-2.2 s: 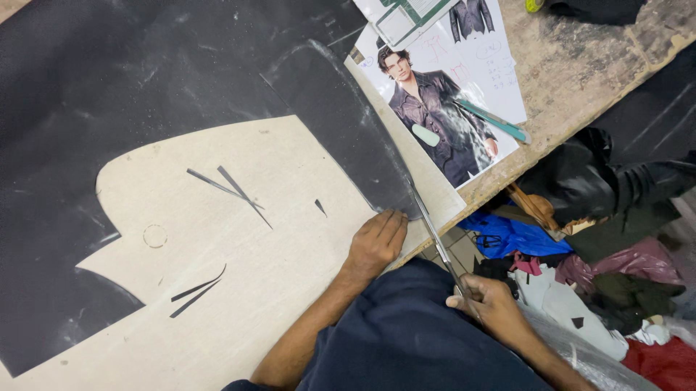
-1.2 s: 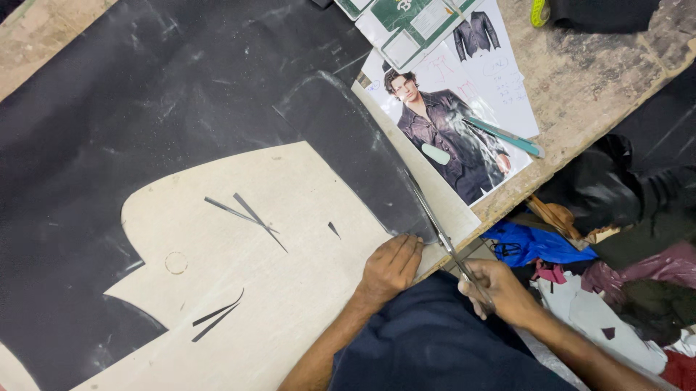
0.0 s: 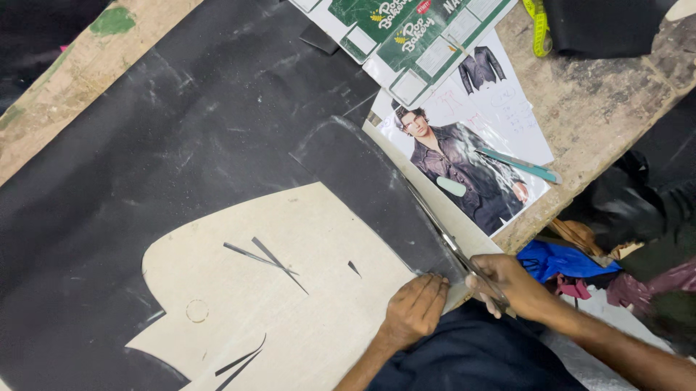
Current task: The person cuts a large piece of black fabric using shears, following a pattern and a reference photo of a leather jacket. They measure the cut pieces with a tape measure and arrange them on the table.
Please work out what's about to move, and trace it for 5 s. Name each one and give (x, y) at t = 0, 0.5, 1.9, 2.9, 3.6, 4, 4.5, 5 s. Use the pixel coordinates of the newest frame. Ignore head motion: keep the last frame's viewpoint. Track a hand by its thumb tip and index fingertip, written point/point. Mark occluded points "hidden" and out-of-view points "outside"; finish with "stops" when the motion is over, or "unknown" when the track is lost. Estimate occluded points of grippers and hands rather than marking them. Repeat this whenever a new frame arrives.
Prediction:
large metal shears: (449, 241) (441, 219) (428, 180) (431, 177) (444, 133) (470, 165) stops
rounded black fabric panel: (381, 201) (382, 197) (391, 201) (397, 224) (401, 223) (404, 239) (402, 227) (398, 225)
left hand: (441, 288)/(444, 280) (443, 290)/(446, 281) (450, 295)/(449, 292) (452, 329)/(454, 324) (467, 333)/(466, 320) (335, 211)/(320, 192) (340, 183)/(325, 169) (326, 169)/(323, 158)
right hand: (464, 277)/(472, 286) (454, 253)/(470, 265) (438, 212)/(459, 219) (443, 210)/(466, 209) (448, 180)/(470, 165) (469, 273)/(488, 267) (469, 316)/(466, 315) (465, 317)/(464, 319)

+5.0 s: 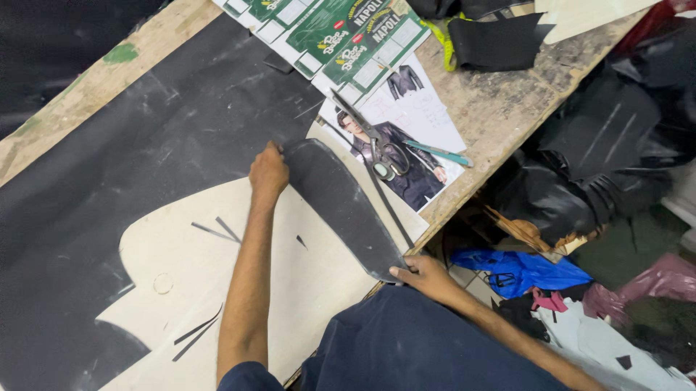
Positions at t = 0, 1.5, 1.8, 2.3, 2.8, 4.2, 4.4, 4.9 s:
rounded black fabric panel: (344, 206) (416, 121) (376, 112) stops
long pointed black fabric panel: hidden outside outside (508, 108) (349, 176) (280, 280) (280, 276) (289, 287)
left hand: (279, 157)/(277, 150) (384, 115)/(375, 90) (453, 28)/outside (482, 198)/(459, 182) (236, 325)/(248, 306) (218, 370)/(198, 382) (218, 369)/(205, 378) (222, 374)/outside
right hand: (393, 270)/(397, 278) (477, 30)/(471, 9) outside outside (398, 107)/(374, 98) (356, 193)/(357, 181) (354, 193)/(355, 178) (397, 163)/(390, 145)

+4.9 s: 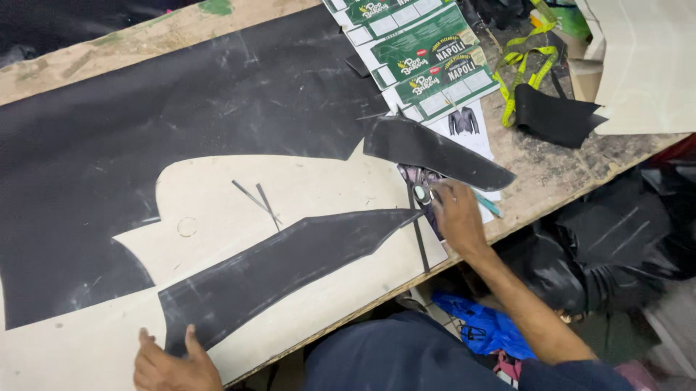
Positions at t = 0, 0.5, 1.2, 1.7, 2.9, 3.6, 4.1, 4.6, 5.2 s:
rounded black fabric panel: (437, 152) (432, 161) (446, 148) (261, 212) (238, 233) (240, 230) (235, 222) (237, 229) (241, 231)
left hand: (196, 333)/(149, 339) (468, 266)/(476, 245) (458, 158)/(461, 121) (177, 258)/(170, 254) (148, 280)/(123, 270) (151, 272)/(124, 262) (144, 271)/(134, 262) (129, 306)/(133, 292) (154, 289)/(141, 296)
right hand: (434, 203)/(435, 185) (487, 182)/(500, 167) (479, 157)/(465, 99) (344, 189)/(340, 181) (305, 194)/(309, 185) (297, 202)/(307, 184) (286, 189)/(282, 175) (315, 199)/(299, 198) (300, 205)/(293, 190)

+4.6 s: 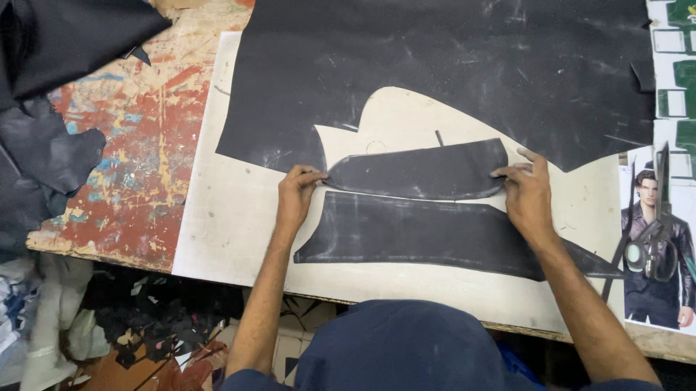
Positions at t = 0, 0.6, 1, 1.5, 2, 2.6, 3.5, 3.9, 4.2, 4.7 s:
rounded black fabric panel: (419, 172) (421, 175) (420, 176) (426, 173) (420, 185) (423, 184) (425, 186) (422, 181) (422, 181) (415, 185)
left hand: (317, 185)/(325, 177) (336, 184)/(326, 183) (337, 184)/(324, 176) (334, 175)/(329, 167) (330, 188)/(325, 181) (330, 191)/(324, 184) (335, 196)/(329, 184) (392, 207)/(387, 180) (397, 208)/(389, 179) (402, 215)/(385, 181)
right hand: (510, 183)/(494, 175) (491, 181)/(494, 164) (480, 196)/(488, 172) (499, 188)/(506, 165) (488, 198)/(494, 173) (492, 198)/(498, 173) (492, 198)/(502, 172) (439, 208)/(464, 176) (422, 212)/(450, 175) (658, 248)/(693, 230)

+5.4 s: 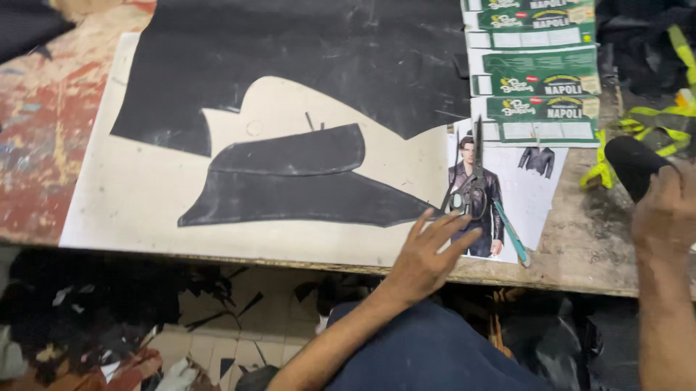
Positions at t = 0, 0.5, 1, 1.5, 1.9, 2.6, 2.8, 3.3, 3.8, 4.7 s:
notched black fabric panel: (642, 168) (400, 225) (352, 188) (298, 228) (307, 234) (311, 235) (293, 236) (329, 232) (313, 223) (297, 225)
left hand: (458, 251)/(479, 226) (456, 217)/(470, 189) (317, 206)/(316, 195) (228, 236)/(213, 231) (218, 227)/(213, 224) (233, 221)/(211, 203) (270, 229)/(259, 188) (227, 235)/(228, 232) (210, 214)/(204, 210) (203, 219)/(200, 216)
right hand: (655, 186)/(655, 179) (500, 245)/(459, 216) (385, 249)/(378, 201) (359, 217)/(365, 200) (397, 225)/(403, 220) (405, 227)/(419, 219) (369, 249)/(366, 236) (418, 215)/(425, 213) (408, 197)/(412, 199) (397, 200)/(402, 197)

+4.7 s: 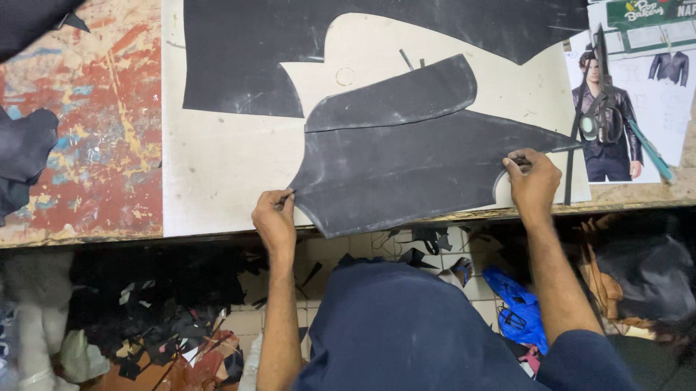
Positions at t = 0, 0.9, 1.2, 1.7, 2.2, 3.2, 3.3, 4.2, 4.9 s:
notched black fabric panel: (400, 195) (397, 193) (395, 191) (395, 189) (420, 203) stops
black fabric piece with chalk stripes: hidden hidden hidden outside outside outside outside outside (615, 144)
right hand: (507, 160)/(512, 156) (518, 156)/(521, 157) (519, 153)/(522, 154) (524, 163)/(544, 152) (515, 288)/(538, 282) outside outside outside (656, 208)/(639, 192)

